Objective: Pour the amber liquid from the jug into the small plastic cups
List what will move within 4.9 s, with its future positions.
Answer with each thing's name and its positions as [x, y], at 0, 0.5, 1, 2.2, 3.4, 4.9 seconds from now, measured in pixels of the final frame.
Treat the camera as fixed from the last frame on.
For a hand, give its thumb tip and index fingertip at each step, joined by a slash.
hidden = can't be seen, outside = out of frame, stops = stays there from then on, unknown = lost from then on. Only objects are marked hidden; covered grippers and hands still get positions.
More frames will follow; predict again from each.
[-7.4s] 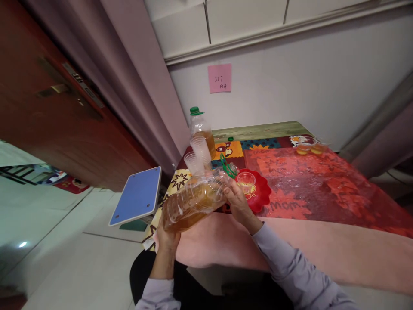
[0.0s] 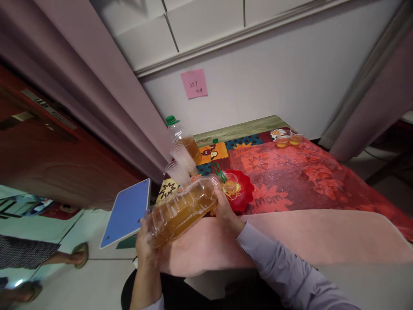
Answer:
open clear jug with green handle: [183, 212] [183, 211] [183, 211] [181, 208] [162, 209] [153, 218]
small clear plastic cup: [230, 183] [230, 183] [230, 183] [230, 183] [228, 183] [269, 139]
left hand: [148, 217]/[153, 214] [148, 217]/[152, 214] [149, 213]/[153, 213] [179, 230]/[161, 207] [165, 235]/[150, 222] [160, 235]/[150, 235]
right hand: [214, 184]/[203, 180] [214, 184]/[204, 180] [214, 184]/[203, 180] [195, 202]/[194, 183] [225, 187]/[228, 175] [264, 141]/[271, 136]

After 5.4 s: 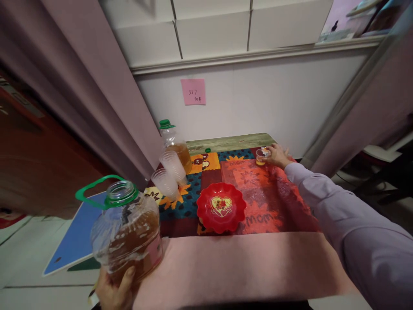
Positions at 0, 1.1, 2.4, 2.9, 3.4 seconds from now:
open clear jug with green handle: [128, 236] [145, 230] [144, 228] [143, 226] [156, 229]
small clear plastic cup: hidden [172, 167] [222, 199] stops
left hand: [132, 258]/[119, 259] [137, 264]/[120, 242] [139, 260]/[121, 238] [139, 258]/[121, 238] [149, 258]/[127, 233]
right hand: [259, 158]/[264, 151] [164, 185]/[165, 186] [228, 203]/[226, 205] [220, 205]/[224, 185] [169, 226]/[173, 193]

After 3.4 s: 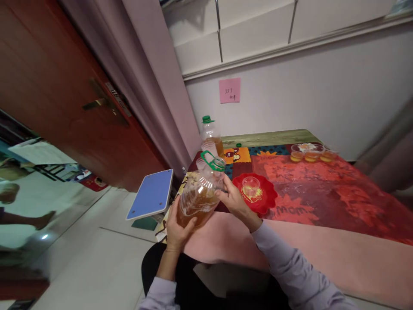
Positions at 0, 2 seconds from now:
open clear jug with green handle: [200, 195] [198, 204]
left hand: [195, 215]/[179, 196] [167, 201]/[176, 196]

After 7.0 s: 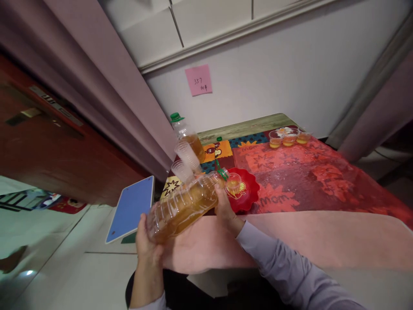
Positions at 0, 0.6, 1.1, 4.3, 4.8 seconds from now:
open clear jug with green handle: [183, 208] [181, 209] [177, 202] [176, 207] [177, 207]
left hand: [146, 212]/[156, 206] [154, 223]/[158, 213] [176, 228]/[158, 211] [173, 231]/[155, 217] [174, 233]/[156, 216]
right hand: [215, 185]/[210, 176] [188, 210]/[194, 184] unknown

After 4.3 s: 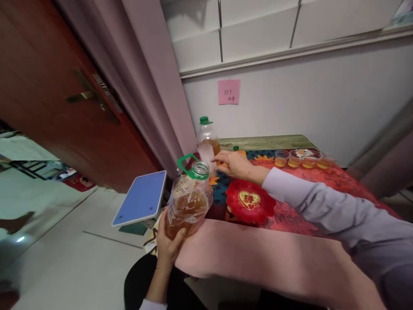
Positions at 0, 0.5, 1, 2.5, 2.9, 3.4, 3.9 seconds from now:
open clear jug with green handle: [189, 203] [191, 203] [192, 203] [189, 199] [189, 200] [196, 204] [201, 206]
small clear plastic cup: [206, 152] [206, 155] [204, 153] [248, 196] stops
left hand: [183, 226]/[167, 208] [185, 228]/[169, 207] [185, 228]/[170, 207] [185, 225]/[168, 206] [185, 225]/[168, 206] [191, 228]/[171, 206] [175, 213]/[177, 207]
right hand: [216, 167]/[210, 163] [201, 175]/[203, 175] [207, 157]/[208, 160] [275, 198]/[268, 196] [273, 192]/[272, 188] [209, 203]/[215, 178] [228, 192]/[221, 183]

